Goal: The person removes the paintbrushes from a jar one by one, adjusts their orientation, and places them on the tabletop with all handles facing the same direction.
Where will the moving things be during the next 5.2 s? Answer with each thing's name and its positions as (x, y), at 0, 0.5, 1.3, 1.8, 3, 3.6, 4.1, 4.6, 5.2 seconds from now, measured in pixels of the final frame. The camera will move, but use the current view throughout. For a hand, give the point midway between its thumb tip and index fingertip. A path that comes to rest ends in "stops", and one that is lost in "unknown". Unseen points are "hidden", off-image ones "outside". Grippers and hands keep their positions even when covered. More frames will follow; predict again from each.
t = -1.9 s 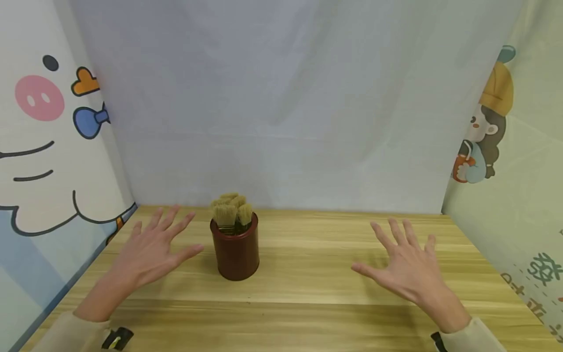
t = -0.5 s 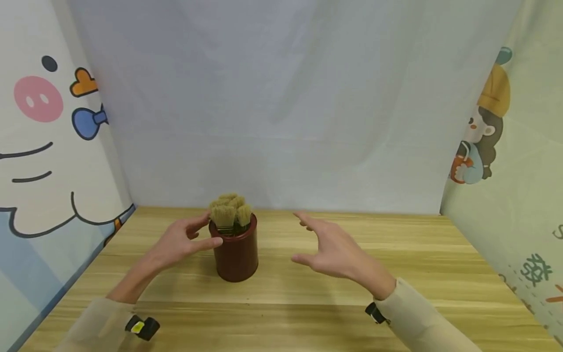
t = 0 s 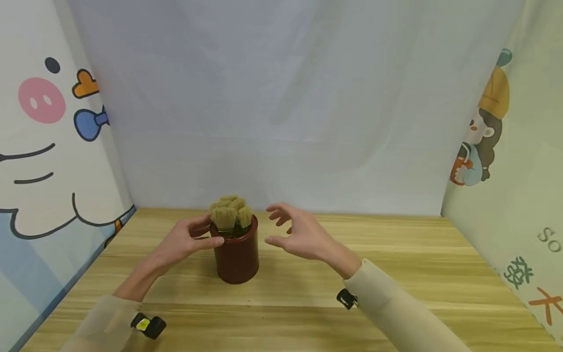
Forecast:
narrow orange-handled paintbrush: (245, 224) (245, 224) (243, 224) (244, 225) (247, 213) (251, 194) (274, 193) (288, 214) (293, 241)
right hand: (263, 221) (247, 213) (244, 216) (244, 215) (245, 194) (251, 168) (274, 166) (287, 185) (290, 210)

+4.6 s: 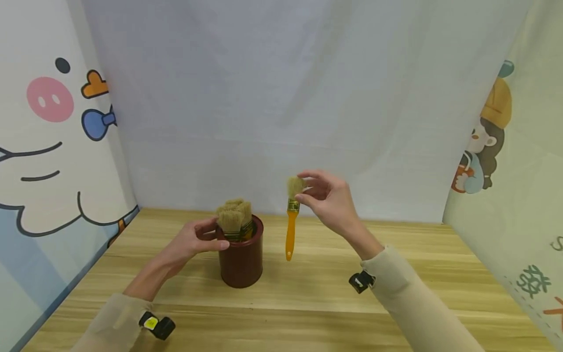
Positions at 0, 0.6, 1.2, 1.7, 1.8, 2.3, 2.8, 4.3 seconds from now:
narrow orange-handled paintbrush: (292, 217) (296, 245) (290, 260) (286, 268) (286, 269) (285, 273) (286, 275) (289, 280)
right hand: (292, 188) (294, 213) (288, 228) (284, 235) (283, 237) (282, 241) (283, 244) (288, 249)

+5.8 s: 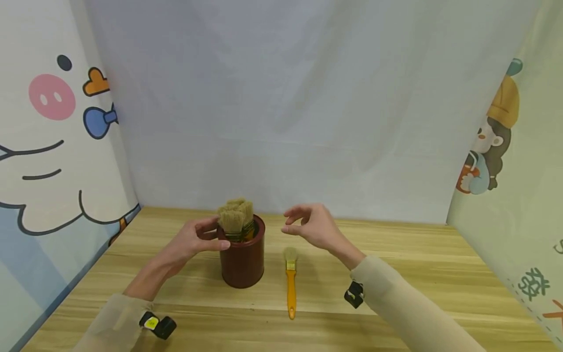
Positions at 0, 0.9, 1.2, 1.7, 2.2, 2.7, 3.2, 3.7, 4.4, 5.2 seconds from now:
wide orange-handled paintbrush: hidden hidden hidden (249, 221) (248, 222) (248, 223) (248, 223) (250, 223) (251, 212) (260, 194)
right hand: (279, 221) (252, 212) (247, 211) (247, 216) (248, 212) (248, 212) (245, 212) (248, 211) (250, 194) (261, 170)

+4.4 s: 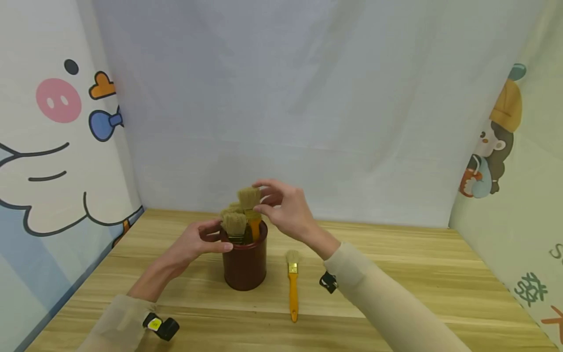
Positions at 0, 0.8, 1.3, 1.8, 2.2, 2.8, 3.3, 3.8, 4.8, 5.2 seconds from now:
wide orange-handled paintbrush: (252, 214) (261, 197) (276, 189) (296, 209) (310, 223) (318, 246) (320, 263) (319, 276) (317, 283) (315, 283)
right hand: (251, 196) (263, 172) (279, 165) (298, 184) (310, 198) (317, 216) (318, 229) (316, 239) (313, 248) (311, 250)

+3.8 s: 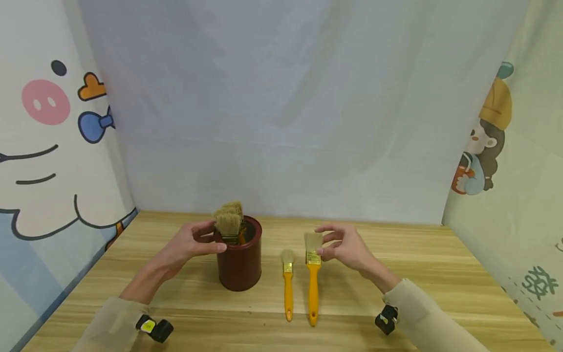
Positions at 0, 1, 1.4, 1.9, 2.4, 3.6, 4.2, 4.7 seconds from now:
right hand: (310, 238) (307, 248) (305, 249) (306, 250) (306, 251) (306, 252) (310, 238) (294, 237)

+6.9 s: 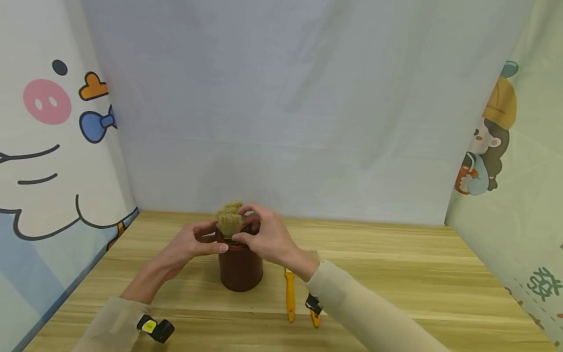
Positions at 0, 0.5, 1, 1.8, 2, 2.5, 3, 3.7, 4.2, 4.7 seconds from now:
wide orange-handled paintbrush: (231, 234) (233, 233) (240, 230) (244, 226) (247, 223) (249, 214) (251, 202) (284, 190) (310, 218) (326, 243)
right hand: (235, 224) (238, 222) (241, 212) (245, 209) (247, 205) (251, 191) (256, 175) (291, 164) (313, 190) (325, 212)

